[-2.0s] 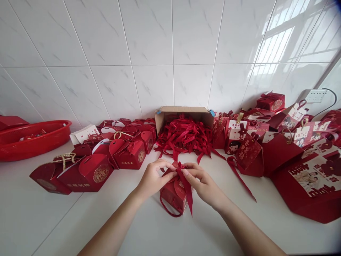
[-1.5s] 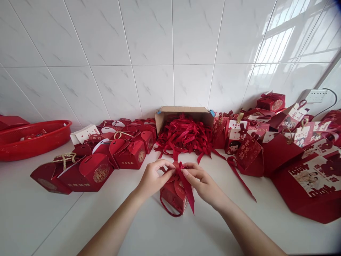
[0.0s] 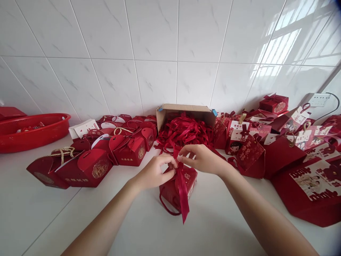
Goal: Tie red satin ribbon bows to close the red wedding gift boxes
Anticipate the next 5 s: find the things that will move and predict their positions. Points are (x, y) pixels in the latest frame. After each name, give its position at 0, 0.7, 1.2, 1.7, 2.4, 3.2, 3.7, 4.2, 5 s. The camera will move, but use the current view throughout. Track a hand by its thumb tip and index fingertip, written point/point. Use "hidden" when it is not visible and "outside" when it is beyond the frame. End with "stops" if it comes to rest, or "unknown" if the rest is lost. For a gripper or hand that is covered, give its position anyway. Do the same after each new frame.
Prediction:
red satin ribbon: (180, 174) (178, 173) (175, 185) (175, 179) (176, 179) (176, 179) (177, 179) (179, 178) (183, 175)
left hand: (173, 170)/(177, 172) (169, 170)/(171, 175) (164, 169)/(165, 172) (167, 175)/(172, 174) (173, 177)/(170, 175) (176, 177)/(172, 175) (179, 170)/(174, 172) (180, 173)/(177, 175) (182, 172)/(172, 177)
right hand: (179, 159)/(180, 162) (184, 165)/(178, 166) (192, 168)/(175, 183) (191, 169)/(177, 183) (192, 169)/(176, 182) (190, 169)/(177, 184) (190, 170)/(177, 183) (186, 172)/(178, 184) (189, 166)/(184, 167)

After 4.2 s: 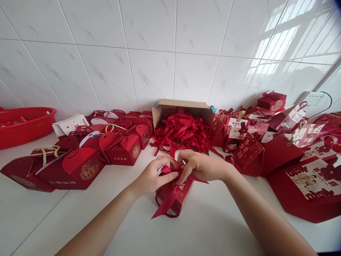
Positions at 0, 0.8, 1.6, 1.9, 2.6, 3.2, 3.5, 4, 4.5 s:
red satin ribbon: (177, 179) (181, 176) (181, 174) (180, 174) (179, 175) (179, 174) (179, 172) (176, 172) (178, 169)
left hand: (178, 174)/(174, 176) (180, 173)/(169, 178) (179, 172)/(162, 178) (178, 172)/(163, 177) (177, 175)/(161, 178) (176, 172)/(162, 178) (177, 171)/(161, 179) (176, 166)/(160, 175) (176, 170)/(163, 180)
right hand: (184, 172)/(176, 186) (187, 167)/(182, 168) (186, 162)/(191, 160) (183, 163)/(189, 159) (182, 169)/(181, 161) (176, 165)/(191, 167) (178, 160)/(194, 163) (177, 162)/(192, 165) (180, 156)/(196, 159)

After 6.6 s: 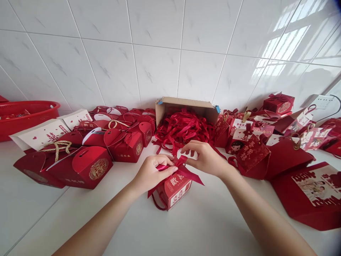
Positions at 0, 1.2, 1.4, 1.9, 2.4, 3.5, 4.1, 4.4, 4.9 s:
small red gift box with cord handle: (174, 187) (168, 189) (167, 190) (174, 188) stops
red satin ribbon: (178, 166) (174, 169) (176, 169) (177, 170) (178, 168) (175, 169) (169, 172) stops
left hand: (177, 169)/(173, 172) (178, 170)/(176, 170) (177, 170)/(175, 171) (178, 170)/(174, 171) (178, 168)/(171, 172) (175, 163)/(170, 171) (164, 153)/(164, 165) (164, 155)/(164, 167) (166, 157)/(169, 164)
right hand: (186, 160)/(182, 156) (181, 194)/(183, 203) (183, 197)/(189, 207) (186, 167)/(180, 156) (182, 161)/(189, 165) (182, 157)/(186, 160) (176, 166)/(173, 165) (173, 172)/(172, 171) (173, 172)/(172, 175)

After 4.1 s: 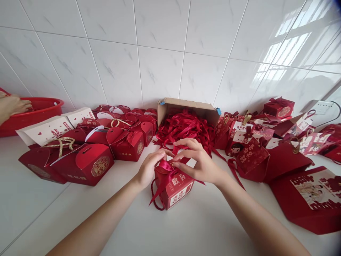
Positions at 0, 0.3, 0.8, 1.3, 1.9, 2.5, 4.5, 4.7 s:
small red gift box with cord handle: (175, 186) (174, 186) (174, 187) (175, 186) (173, 186) (305, 140) hidden hidden
red satin ribbon: (170, 171) (170, 171) (170, 172) (172, 171) (169, 173) (334, 110) hidden hidden
cartoon couple gift box: (46, 133) (46, 133) (46, 133) (46, 133) (46, 133) (46, 133) hidden (145, 145)
left hand: (165, 152)/(165, 164) (166, 155)/(165, 166) (167, 156)/(169, 164) (159, 147)/(166, 153) (157, 147)/(161, 154) (162, 149)/(162, 154) unknown
right hand: (177, 165)/(174, 164) (174, 171)/(173, 171) (174, 171)/(173, 174) (183, 156)/(180, 155) (177, 172)/(173, 173) (325, 113)/(334, 118) unknown

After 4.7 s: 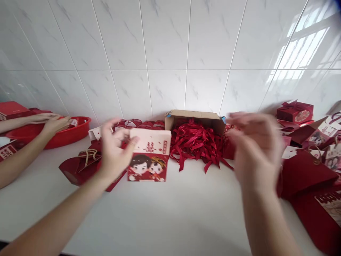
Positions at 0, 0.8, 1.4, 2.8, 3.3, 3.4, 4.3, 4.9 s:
cartoon couple gift box: (149, 156) (158, 173) (158, 173) (152, 171) (153, 167) (153, 167) (158, 173) (156, 175)
maroon leather handle strap: hidden hidden hidden (187, 133) (190, 190) (182, 196) (186, 178) (166, 188)
left hand: (136, 137)/(117, 120) (155, 160)/(154, 152) (158, 162)/(154, 162) (150, 161)/(153, 158) (151, 176)/(155, 174) (147, 179)/(151, 179) (153, 164)/(145, 146) (155, 163)/(153, 158)

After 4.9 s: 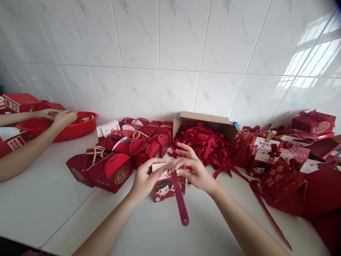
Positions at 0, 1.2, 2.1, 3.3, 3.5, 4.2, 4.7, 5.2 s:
cartoon couple gift box: (168, 181) (180, 176) (196, 155) (193, 157) (197, 155) (198, 152) (207, 152) (194, 164)
maroon leather handle strap: (180, 196) (171, 179) (179, 187) (182, 181) (183, 178) (182, 176) (187, 182) (186, 156)
left hand: (166, 167)/(164, 161) (177, 162)/(172, 151) (202, 178)/(191, 178) (183, 168)/(195, 172) (186, 169)/(202, 173) (183, 165)/(205, 168) (186, 170)/(208, 170) (188, 151)/(195, 156)
right hand: (176, 172)/(175, 173) (180, 159)/(191, 158) (203, 175)/(212, 174) (194, 175)/(204, 174) (198, 173)/(205, 170) (200, 177)/(205, 183) (213, 174)/(210, 182) (200, 160)/(212, 162)

